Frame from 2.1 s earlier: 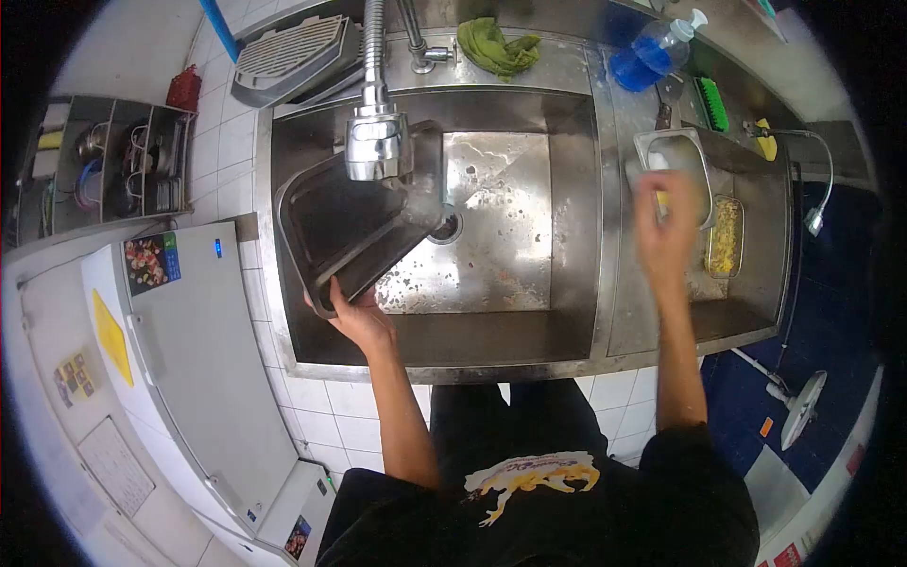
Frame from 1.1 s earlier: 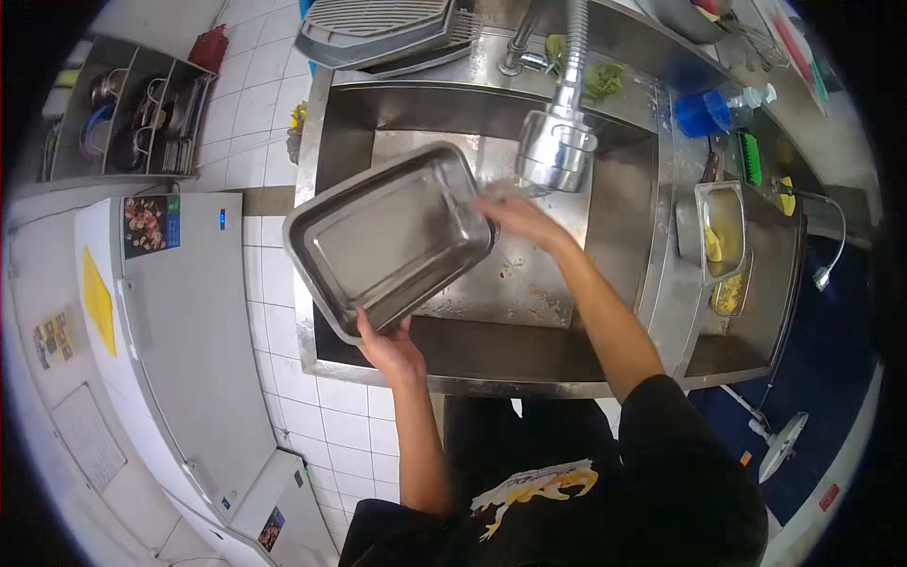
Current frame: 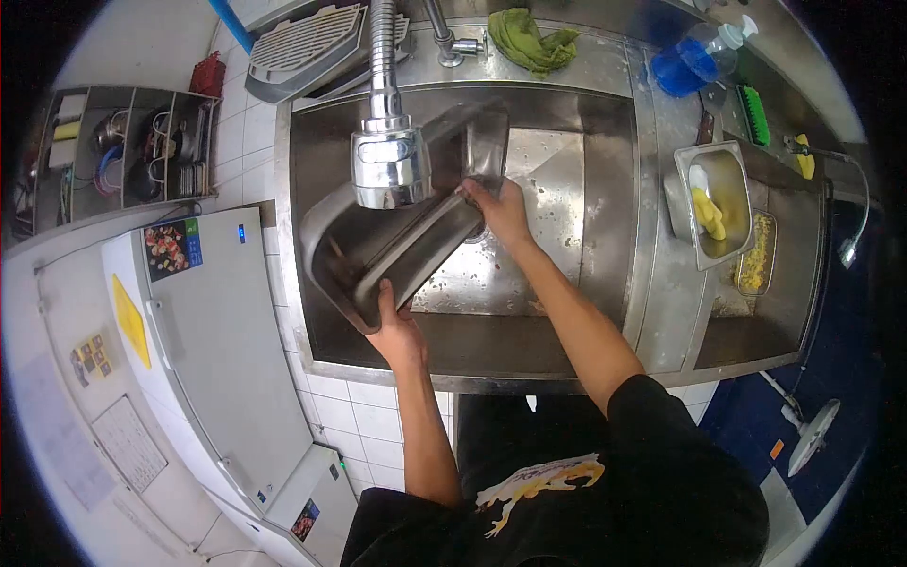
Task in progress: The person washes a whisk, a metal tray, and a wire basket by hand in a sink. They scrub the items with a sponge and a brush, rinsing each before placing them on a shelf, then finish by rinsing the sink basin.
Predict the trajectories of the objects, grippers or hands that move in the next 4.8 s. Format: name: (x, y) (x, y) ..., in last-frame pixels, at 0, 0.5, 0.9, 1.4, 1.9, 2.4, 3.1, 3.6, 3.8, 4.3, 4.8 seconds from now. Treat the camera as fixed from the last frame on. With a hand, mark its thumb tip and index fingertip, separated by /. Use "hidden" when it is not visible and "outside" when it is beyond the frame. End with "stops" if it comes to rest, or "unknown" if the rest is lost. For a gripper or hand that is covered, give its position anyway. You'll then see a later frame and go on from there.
large rectangular steel tray: (407, 224) (489, 185) (515, 167) (537, 173) (524, 211) (482, 199) (472, 202) (536, 173) (549, 168) (491, 202) (397, 217)
left hand: (386, 284)/(344, 276) (449, 254)/(437, 248) (493, 228)/(482, 218) (478, 186)/(429, 172) (464, 182)/(442, 157) (471, 200)/(473, 169) (417, 211)/(411, 198) (472, 209)/(473, 190) (473, 205)/(469, 177) (408, 231)/(406, 223) (381, 284)/(318, 239)
right hand: (467, 184)/(471, 182) (575, 207)/(569, 157) (611, 216)/(609, 155) (625, 238)/(633, 179) (597, 252)/(603, 213) (554, 242)/(555, 204) (546, 233)/(547, 197) (594, 236)/(611, 173) (602, 235)/(623, 174) (573, 221)/(575, 205) (482, 184)/(468, 187)

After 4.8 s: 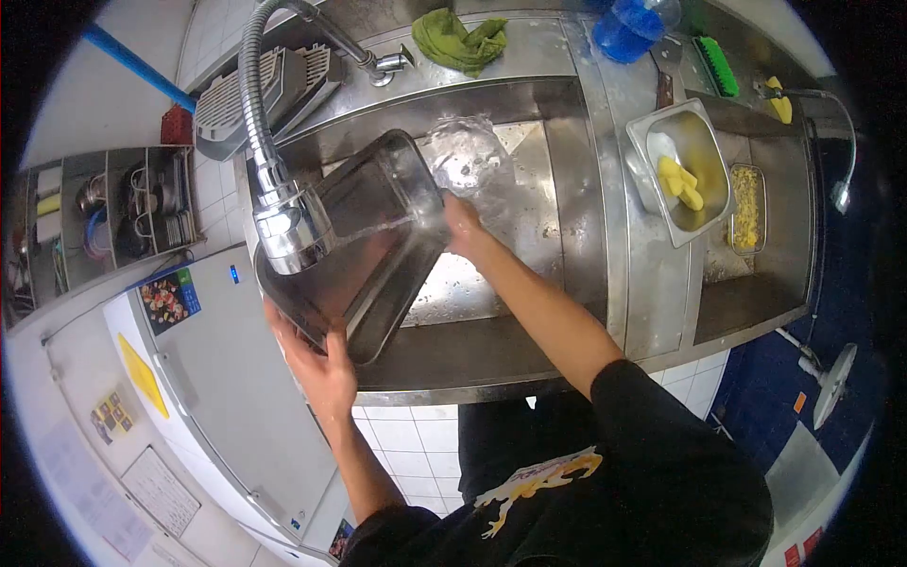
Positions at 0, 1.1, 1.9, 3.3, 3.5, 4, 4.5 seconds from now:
large rectangular steel tray: (354, 248) (333, 322) (447, 213) (550, 321) (594, 327) (768, 288) hidden
left hand: (338, 321)/(275, 289) (307, 388)/(280, 382) (397, 321)/(390, 295) (538, 356)/(540, 337) (551, 408)/(525, 362) (721, 419)/(689, 380) unknown
right hand: (440, 195)/(428, 200) (381, 191)/(374, 202) (536, 255)/(567, 198) (563, 487)/(622, 467) (623, 437)/(662, 394) (777, 371)/(778, 307) unknown

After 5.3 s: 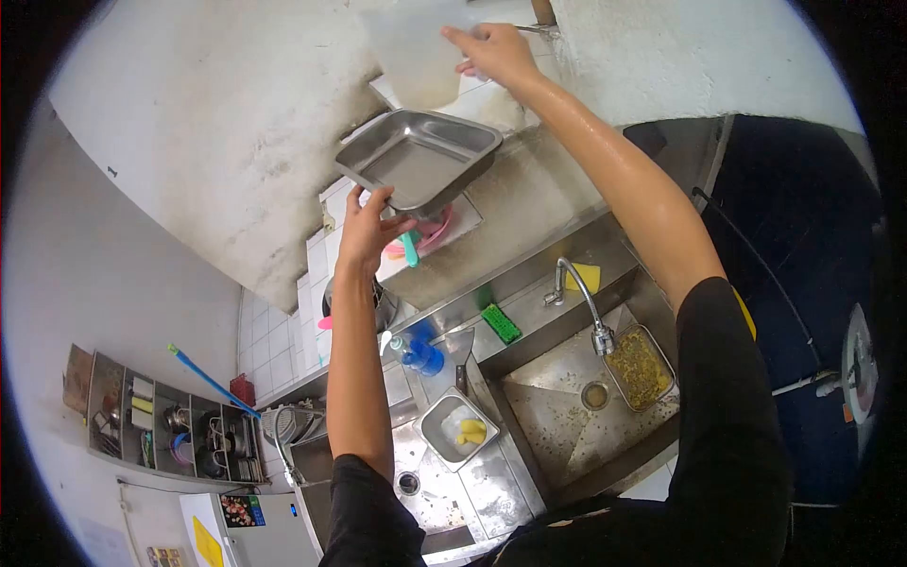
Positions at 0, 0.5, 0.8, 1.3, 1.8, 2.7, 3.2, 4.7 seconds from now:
large rectangular steel tray: (418, 159) (448, 149) (438, 141) (420, 126) stops
translucent plastic pitcher: (417, 54) (432, 107) hidden hidden hidden hidden hidden hidden
wire mesh basket: (639, 369) (639, 369) (639, 369) (639, 369) (632, 362) (584, 400) (571, 426) (568, 432)
left hand: (388, 189)/(366, 184) (416, 147)/(421, 152) unknown
right hand: (441, 34)/(463, 56) (440, 98)/(464, 99) unknown

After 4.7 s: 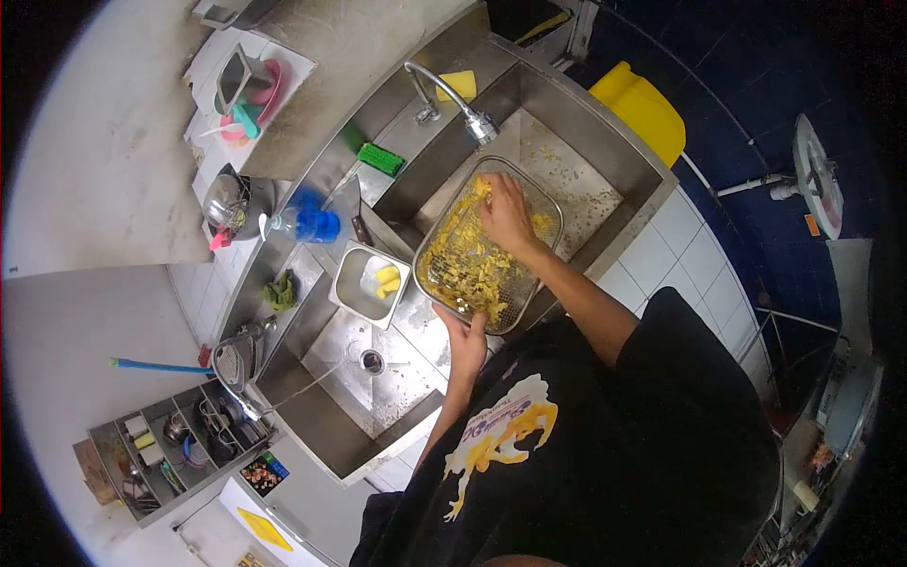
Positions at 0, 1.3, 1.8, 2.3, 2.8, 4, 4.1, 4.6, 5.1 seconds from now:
wire mesh basket: (486, 245) (475, 236) (472, 242) (473, 234) (470, 224) (489, 271) (491, 273) (500, 244) (486, 242)
green scrub brush: (380, 159) (380, 159) (380, 159) (380, 159) (380, 159) (380, 159) (380, 159) (380, 159) (426, 191)
left hand: (481, 312)/(435, 293) (466, 305)/(431, 280) (461, 305)/(426, 282) (463, 293)/(431, 276) (443, 275)/(434, 264) (475, 286)/(478, 285) (476, 280)/(470, 281) (490, 246)/(495, 254) (460, 247)/(471, 256)
right hand: (487, 200)/(487, 177) (505, 230)/(499, 225) (510, 249)/(495, 236) (487, 290)/(477, 281) (462, 298)/(467, 292) (523, 287)/(515, 282) (521, 276)/(517, 271) (448, 189)/(438, 181) (422, 174)/(415, 180)

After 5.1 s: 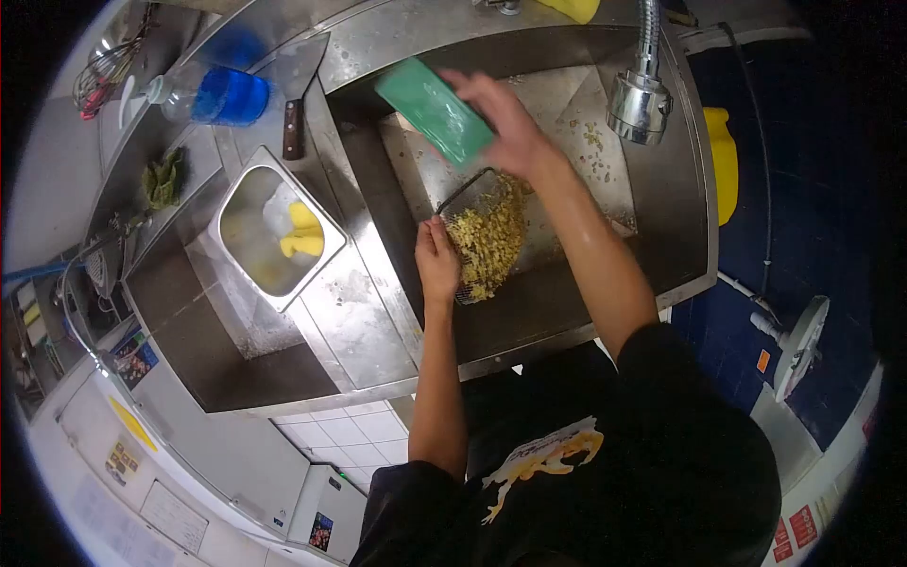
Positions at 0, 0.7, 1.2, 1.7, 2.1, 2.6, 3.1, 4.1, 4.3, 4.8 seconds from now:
wire mesh basket: (482, 234) (470, 225) (480, 221) (497, 230) (496, 237) (494, 217) (487, 192) (505, 188) (505, 192) (487, 200)
green scrub brush: (434, 112) (498, 202) (500, 199) (509, 174) (503, 190) (520, 228) (542, 238) (542, 192) (571, 196) (492, 186)
left hand: (437, 216)/(446, 234) (428, 219)/(435, 228) (433, 214)/(443, 226) (455, 202)/(455, 216) (451, 209)/(452, 224) (459, 181)/(473, 192) (446, 157)/(458, 174) (503, 215)/(494, 217) (488, 218)/(482, 225) (467, 215)/(466, 219)
right hand: (449, 86)/(426, 86) (502, 217)/(509, 182) (508, 198)/(514, 175) (497, 175)/(497, 160) (496, 188)/(500, 176) (515, 243)/(514, 202) (534, 247)/(533, 209) (545, 205)/(555, 175) (561, 203)/(568, 177) (504, 188)/(499, 162)

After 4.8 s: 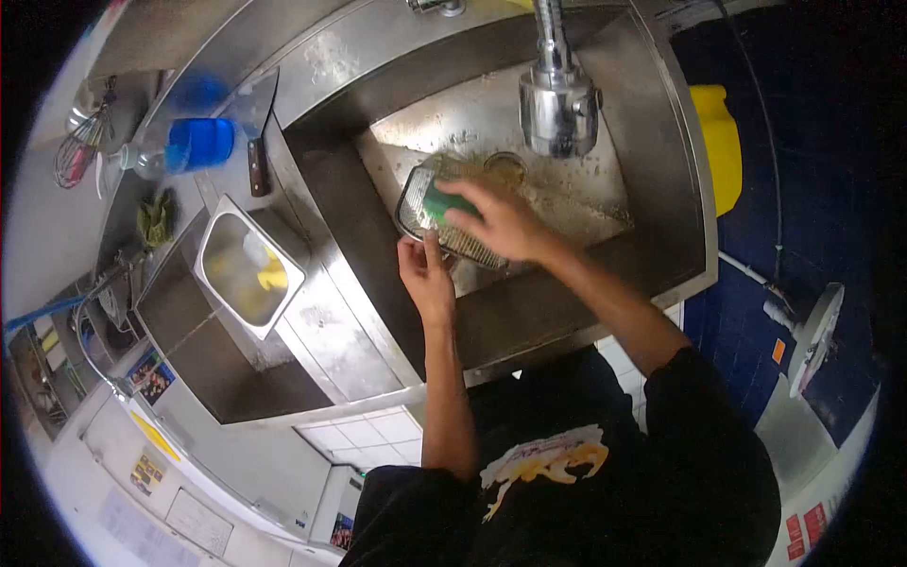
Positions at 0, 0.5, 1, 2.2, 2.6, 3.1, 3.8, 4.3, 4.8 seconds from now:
wire mesh basket: (448, 217) (450, 229) (467, 230) (457, 221) (454, 188) (437, 192) (435, 186) (443, 185) (428, 171)
green scrub brush: (449, 203) (464, 189) (496, 164) (481, 178) (545, 199) (523, 205) (488, 185) (521, 177) (495, 187)
left hand: (427, 235)/(429, 238) (404, 232)/(417, 241) (416, 225)/(431, 242) (399, 219)/(424, 228) (367, 218)/(396, 197) (395, 215)/(415, 204) (399, 204)/(407, 199) (385, 189)/(400, 196) (383, 183)/(396, 178)
right hand: (460, 205)/(456, 177) (469, 191)/(467, 169) (490, 176)/(493, 162) (481, 192)/(484, 173) (547, 181)/(538, 184) (517, 189)/(518, 179) (479, 183)/(485, 155) (517, 152)/(515, 157) (495, 164)/(490, 167)

